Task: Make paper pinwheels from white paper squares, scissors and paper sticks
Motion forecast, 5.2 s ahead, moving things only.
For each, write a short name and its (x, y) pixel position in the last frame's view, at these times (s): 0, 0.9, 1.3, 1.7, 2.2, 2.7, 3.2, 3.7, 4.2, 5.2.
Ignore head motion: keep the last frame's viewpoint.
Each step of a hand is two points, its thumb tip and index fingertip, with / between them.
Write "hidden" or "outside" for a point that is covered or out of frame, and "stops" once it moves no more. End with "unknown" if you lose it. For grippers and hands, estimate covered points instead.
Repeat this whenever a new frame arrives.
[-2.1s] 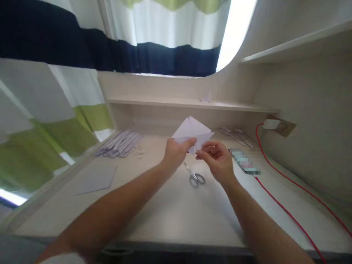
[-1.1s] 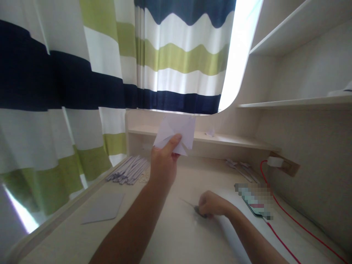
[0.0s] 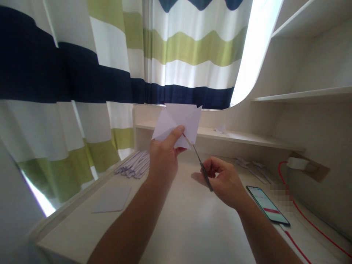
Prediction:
white paper square with diagonal slits: (178, 126) (176, 124) (179, 124) (177, 124) (177, 125) (177, 125) (177, 125) (177, 125) (180, 124) (190, 178)
black-handled scissors: (203, 169) (204, 168) (206, 169) (205, 169) (206, 168) (207, 168) (207, 168) (208, 168) (212, 176) (215, 207)
left hand: (185, 124)/(185, 128) (188, 127)/(184, 129) (190, 129)/(185, 132) (190, 129)/(184, 132) (189, 129)/(184, 139) (189, 130)/(184, 140) (189, 130)/(183, 135) (190, 130)/(183, 134) (191, 131)/(186, 135) (196, 185)/(194, 183)
right hand: (190, 176)/(204, 177) (191, 179)/(207, 179) (193, 178)/(209, 178) (192, 179)/(209, 178) (193, 180)/(210, 179) (193, 178)/(210, 178) (193, 178)/(212, 178) (193, 177)/(215, 178) (204, 183)/(214, 181) (199, 196)/(200, 192)

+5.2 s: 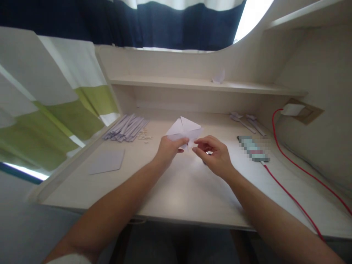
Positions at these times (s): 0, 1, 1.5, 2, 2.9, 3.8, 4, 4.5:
white paper square with diagonal slits: (184, 132) (185, 136) (185, 135) (184, 135) (190, 139) (189, 144) stops
left hand: (191, 138)/(189, 137) (191, 141)/(189, 140) (192, 142)/(190, 139) (192, 141)/(188, 141) (194, 148)/(191, 146) (193, 145)/(190, 145) stops
right hand: (194, 147)/(195, 144) (195, 154)/(195, 152) (194, 155)/(192, 150) (195, 153)/(194, 154) (207, 139)/(208, 142) (207, 147)/(202, 146) (202, 150)/(201, 148) (203, 151)/(203, 151)

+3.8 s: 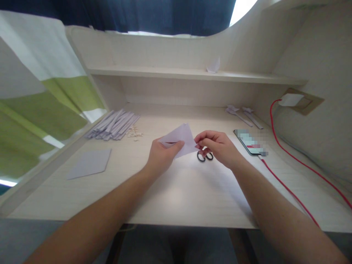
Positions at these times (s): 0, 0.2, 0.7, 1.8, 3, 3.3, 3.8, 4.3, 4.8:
white paper square with diagonal slits: (180, 141) (180, 141) (180, 140) (187, 152) (184, 154) (183, 153) (183, 148) (187, 154) (189, 159)
left hand: (185, 142)/(182, 143) (184, 141)/(181, 143) (184, 141)/(181, 142) (191, 146)/(188, 146) (189, 146)/(188, 144) (188, 146)/(186, 143) (185, 140)/(182, 141) (185, 143)/(184, 145) (190, 148)/(189, 150)
right hand: (200, 144)/(195, 143) (194, 148)/(193, 145) (195, 148)/(195, 148) (195, 140)/(195, 142) (191, 144)/(193, 142) (193, 140)/(195, 140) (197, 136)/(199, 137) (190, 143)/(194, 146) (187, 146)/(191, 147)

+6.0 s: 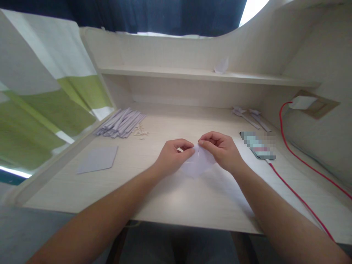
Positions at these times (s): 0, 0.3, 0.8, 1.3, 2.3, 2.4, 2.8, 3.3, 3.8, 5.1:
white paper square with diagonal slits: (196, 161) (198, 160) (192, 158) (189, 156) (186, 167) (185, 168) (185, 173) stops
left hand: (194, 150)/(196, 151) (195, 151)/(195, 152) (192, 147)/(191, 148) (178, 137)/(178, 139) (141, 140)/(143, 138) (142, 140)/(143, 138) (143, 136)/(144, 135) (140, 135)/(143, 132) (134, 137)/(137, 133) (185, 152)/(182, 151)
right hand: (199, 142)/(200, 144) (201, 139)/(203, 140) (198, 141)/(199, 143) (197, 143)/(199, 145) (190, 156)/(188, 153) (189, 155)/(188, 152) (190, 155)/(187, 153) (190, 155)/(187, 154) (190, 156)/(187, 154) (191, 151)/(188, 148)

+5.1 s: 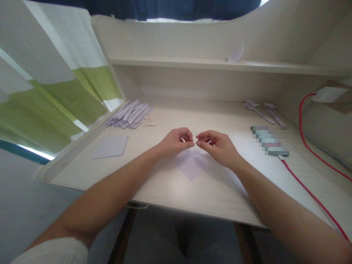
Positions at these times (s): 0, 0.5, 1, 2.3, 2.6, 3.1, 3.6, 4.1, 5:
white paper square with diagonal slits: (191, 161) (191, 161) (194, 166) (188, 144) (174, 125) (137, 109) (137, 105) hidden hidden
short cotton swab piece: (195, 142) hidden hidden hidden hidden hidden (206, 103) (296, 38) (327, 13)
left hand: (193, 144)/(190, 143) (189, 149)/(195, 146) (186, 155)/(196, 150) (199, 140)/(196, 138) (184, 121)/(181, 122) (160, 105)/(159, 107) (179, 114)/(176, 115) (227, 62)/(217, 67) (231, 59)/(222, 72)
right hand: (199, 143)/(197, 140) (207, 142)/(201, 136) (210, 141)/(201, 134) (201, 134)/(203, 136) (198, 137)/(198, 139) (179, 148)/(178, 150) (204, 105)/(203, 99) (312, 27)/(313, 29) unknown

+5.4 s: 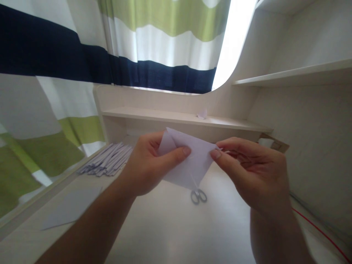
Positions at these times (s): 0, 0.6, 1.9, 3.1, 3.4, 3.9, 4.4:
white paper square with diagonal slits: (187, 157) (189, 163) (185, 174) (187, 184) (185, 186) (183, 190) (182, 194)
short cotton swab piece: (218, 150) hidden (195, 158) (198, 155) (197, 160) (198, 161) (197, 164)
left hand: (193, 150)/(190, 151) (200, 158)/(193, 154) (189, 160)/(193, 164) (191, 161)/(188, 166) (192, 161)/(187, 167) (193, 161)/(187, 170) (194, 163)/(188, 172)
right hand: (211, 152)/(211, 152) (215, 148)/(216, 151) (195, 157)/(194, 163) (200, 155)/(206, 152) (199, 161)/(204, 157) (198, 162)/(204, 158) (199, 165)/(203, 160)

